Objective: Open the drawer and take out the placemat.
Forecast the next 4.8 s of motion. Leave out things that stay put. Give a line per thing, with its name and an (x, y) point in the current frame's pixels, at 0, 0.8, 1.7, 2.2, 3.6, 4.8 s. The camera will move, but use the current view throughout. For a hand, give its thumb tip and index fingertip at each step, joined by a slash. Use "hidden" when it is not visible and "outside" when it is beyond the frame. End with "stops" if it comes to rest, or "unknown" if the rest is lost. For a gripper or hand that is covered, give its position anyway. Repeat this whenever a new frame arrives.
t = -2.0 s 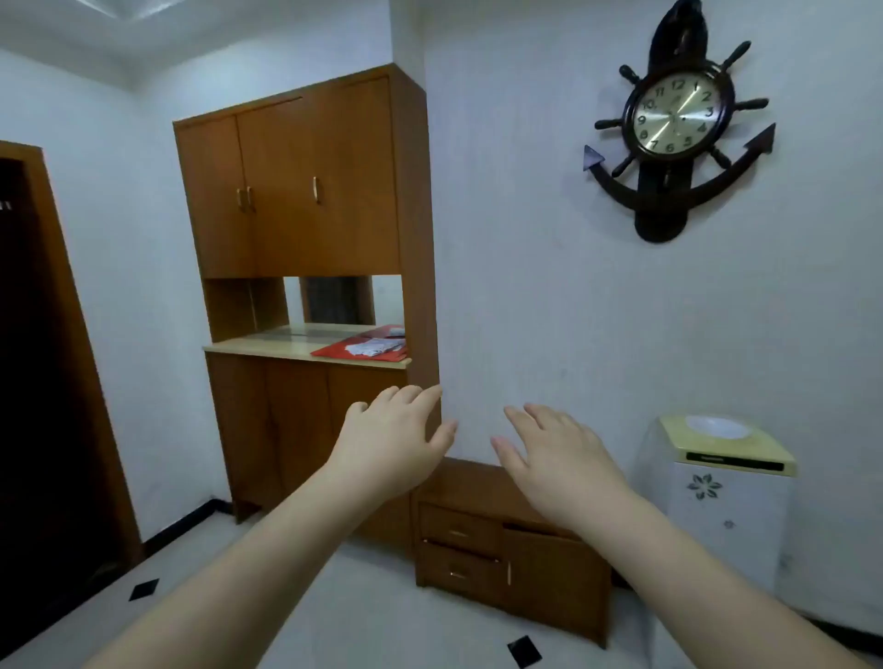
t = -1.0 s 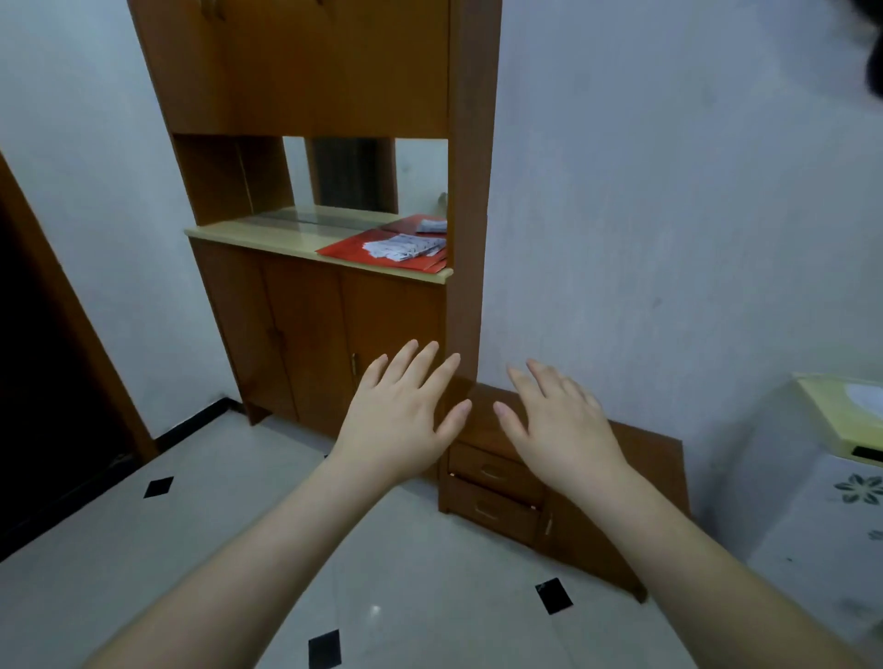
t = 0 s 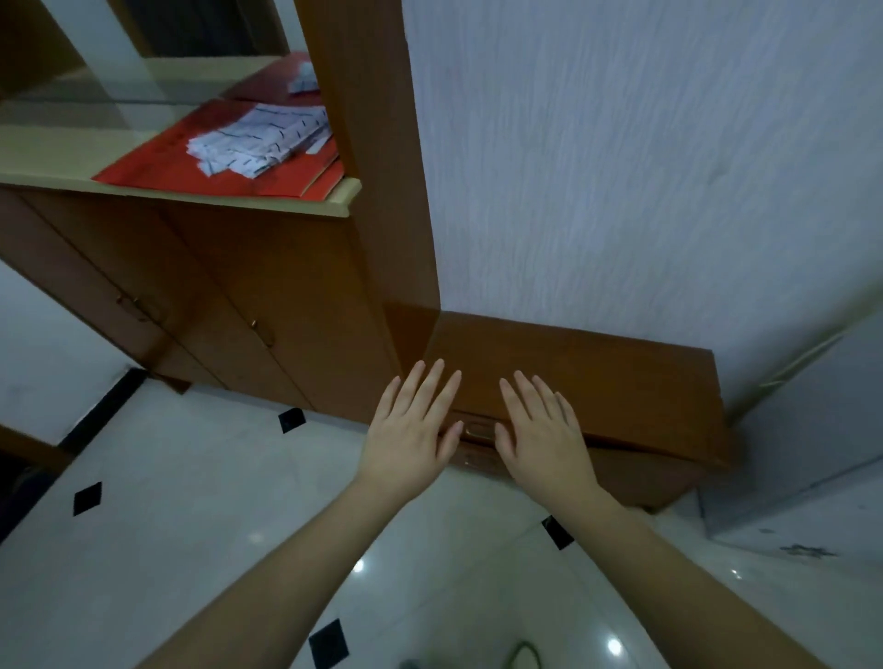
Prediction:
wooden drawer with brass handle: (476, 429) (476, 429) (484, 431) (480, 453) (469, 474) (469, 474)
left hand: (460, 421)/(453, 374) (438, 421)/(441, 399) (448, 441)/(452, 415) (440, 471)/(446, 442) (446, 472)/(445, 476) (444, 475)/(457, 471)
right hand: (497, 425)/(506, 383) (458, 422)/(471, 404) (462, 452)/(477, 433) (456, 485)/(472, 465) (477, 465)/(474, 462) (479, 490)/(482, 479)

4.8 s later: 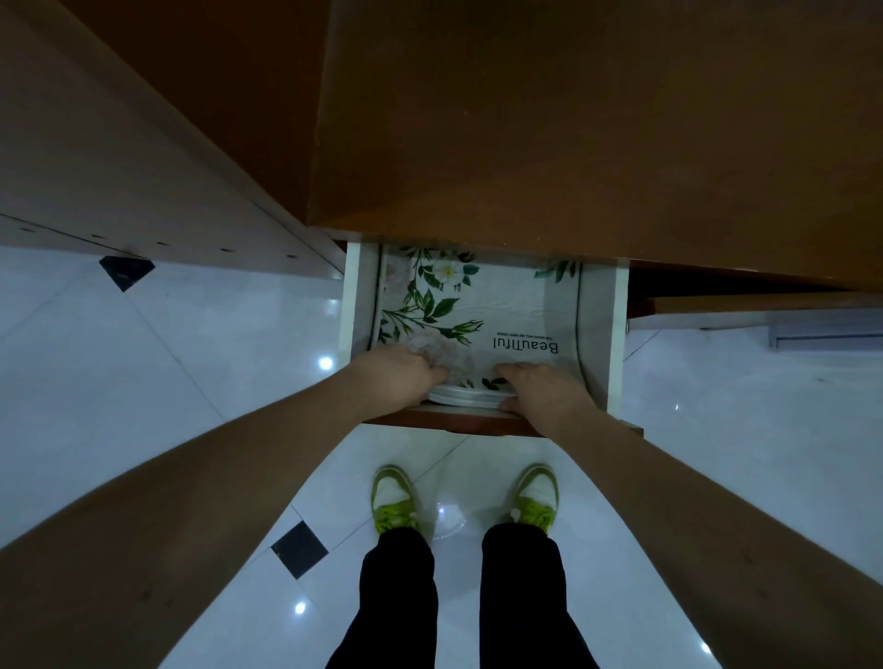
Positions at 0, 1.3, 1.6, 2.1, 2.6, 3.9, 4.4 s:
white rose placemat printed 'Beautiful': (477, 320) (477, 322) (479, 320) (483, 313) (490, 323) (465, 592) (444, 576)
stack of peach floral placemats: (475, 359) (474, 360) (477, 355) (481, 351) (485, 375) outside outside
left hand: (424, 382)/(445, 365) (426, 380)/(446, 358) (389, 396)/(422, 367) (424, 379)/(430, 345) (378, 378)/(411, 339) (346, 567)/(392, 512) (333, 461)/(317, 438)
right hand: (497, 400)/(495, 371) (484, 386)/(481, 376) (470, 398)/(476, 352) (516, 371)/(499, 345) (529, 374)/(511, 351) (603, 471)/(604, 493) (556, 507)/(564, 485)

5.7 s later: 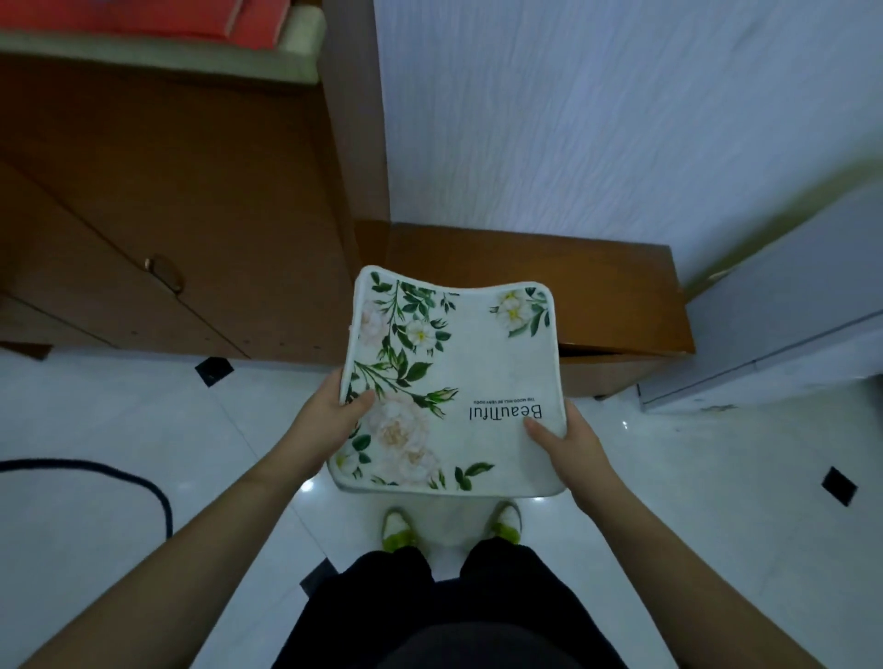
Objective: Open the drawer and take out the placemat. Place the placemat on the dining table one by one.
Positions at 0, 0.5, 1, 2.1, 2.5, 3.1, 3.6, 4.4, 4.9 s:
white rose placemat printed 'Beautiful': (453, 386) (477, 388) (535, 465) hidden hidden hidden hidden hidden hidden
stack of peach floral placemats: (453, 395) (477, 397) (540, 474) hidden hidden hidden hidden hidden hidden
left hand: (374, 389)/(370, 371) (391, 419)/(381, 375) (438, 516)/(425, 495) unknown
right hand: (528, 417)/(535, 393) (567, 424)/(572, 395) (622, 438)/(612, 415) unknown

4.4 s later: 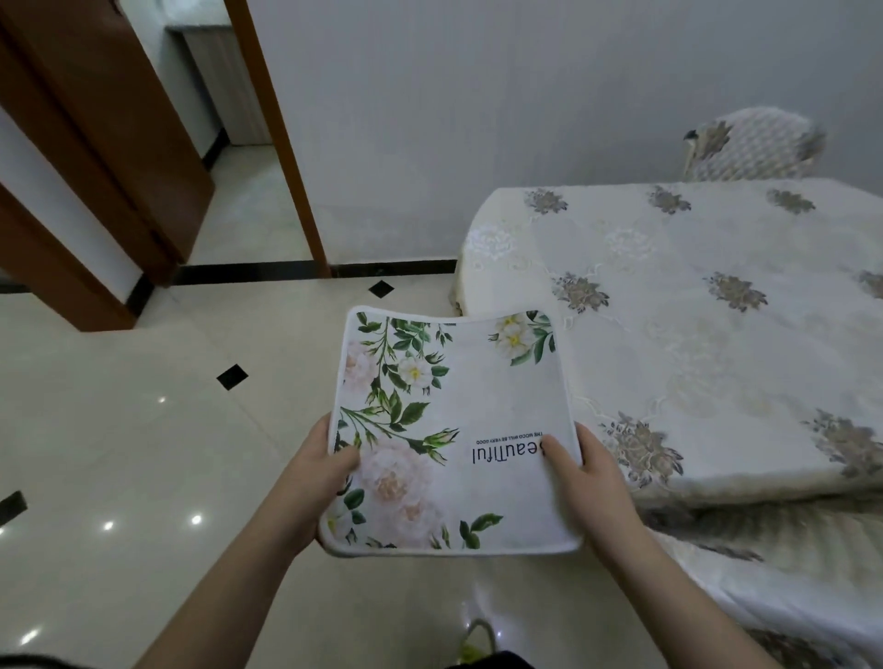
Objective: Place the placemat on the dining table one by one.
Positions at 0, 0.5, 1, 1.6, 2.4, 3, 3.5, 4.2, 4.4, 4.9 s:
white rose placemat printed 'Beautiful': (450, 430) (400, 324) (382, 259) (489, 245) (521, 249) (505, 269) (506, 277) (507, 278) (506, 269) (506, 263)
stack of peach floral placemats: (450, 439) (349, 271) (314, 167) (476, 124) (489, 58) (473, 92) (473, 107) (472, 111) (439, 89) (439, 89)
left hand: (356, 458)/(365, 424) (333, 324)/(332, 304) (329, 250)/(327, 237) (447, 223)/(452, 213) (503, 223)/(518, 219) (490, 240)/(511, 230) (491, 246)/(509, 235) (492, 246)/(509, 231) (495, 237)/(513, 226) (499, 231)/(524, 214)
right hand: (547, 437)/(541, 423) (469, 334)/(470, 326) (438, 279)/(444, 272) (529, 280)/(539, 281) (521, 279)/(530, 284) (505, 303)/(515, 311) (505, 312)/(523, 321) (505, 320)/(530, 337) (507, 306)/(531, 322) (519, 293)/(553, 309)

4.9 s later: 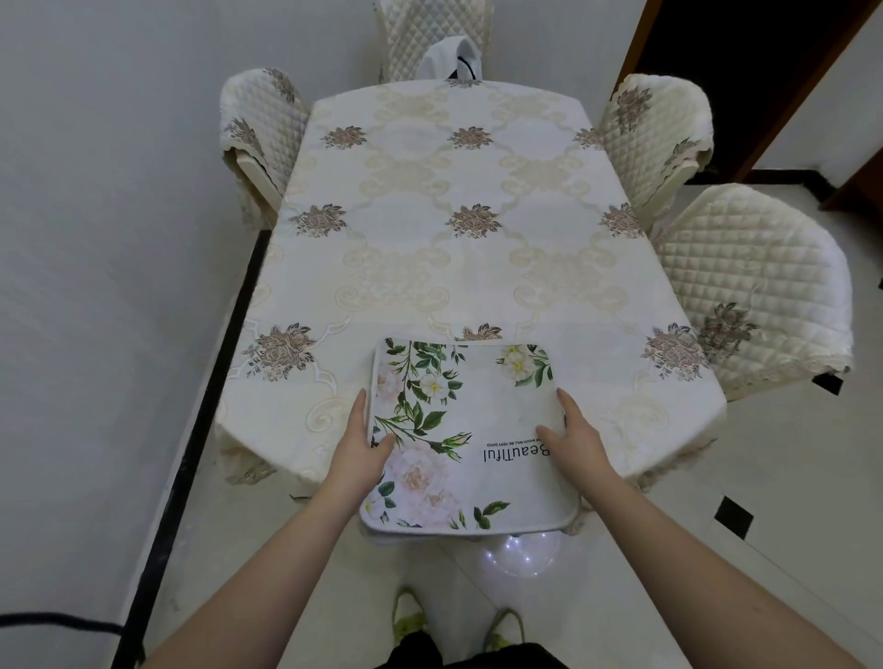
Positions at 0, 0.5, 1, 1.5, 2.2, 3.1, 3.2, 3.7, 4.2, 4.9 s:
white rose placemat printed 'Beautiful': (466, 433) (496, 408) (622, 441) (876, 610) outside outside outside outside outside (751, 199)
left hand: (393, 432)/(366, 386) (405, 404)/(384, 343) (521, 374)/(515, 320) (737, 487)/(746, 423) outside outside outside outside (822, 203)/(801, 175) (703, 212)/(680, 190)
right hand: (539, 424)/(560, 387) (595, 418)/(625, 379) (746, 506)/(807, 465) outside outside outside outside outside outside (786, 178)/(780, 149)

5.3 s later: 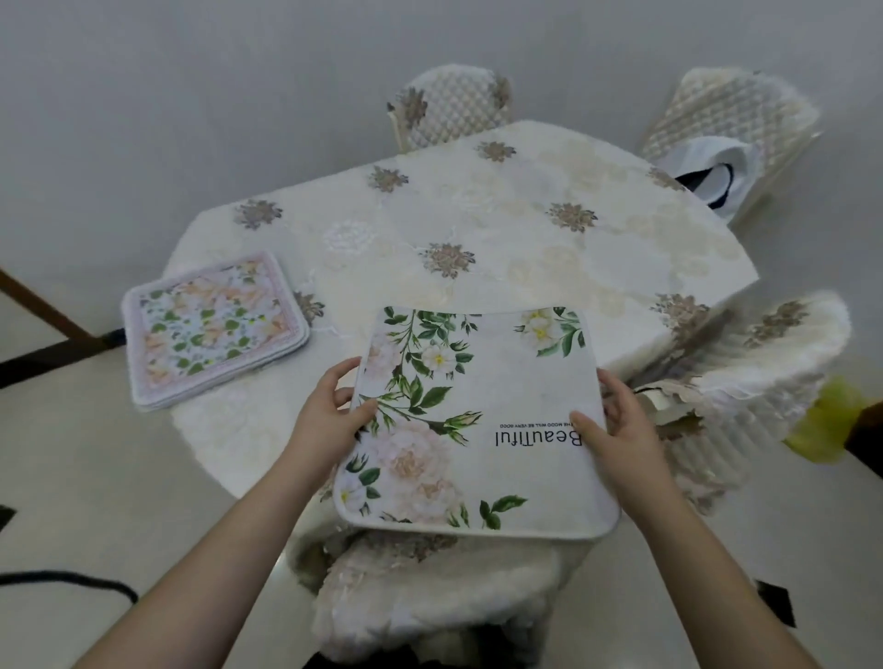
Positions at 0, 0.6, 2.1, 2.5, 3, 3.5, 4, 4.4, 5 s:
white rose placemat printed 'Beautiful': (477, 418) (413, 400) (414, 383) (415, 391) (419, 391) (420, 383) stops
left hand: (377, 399)/(363, 360) (327, 411)/(306, 391) (356, 350)/(346, 335) (379, 339)/(368, 321) (374, 348)/(355, 325) (349, 357)/(329, 339) (396, 388)/(379, 363) (353, 415)/(334, 390) (417, 431)/(397, 407)
right hand: (574, 415)/(589, 374) (482, 368)/(485, 333) (417, 328)/(407, 312) (385, 340)/(381, 325) (429, 321)/(426, 298) (449, 319)/(448, 295) (422, 373)/(417, 347) (473, 352)/(472, 328) (441, 424)/(434, 393)

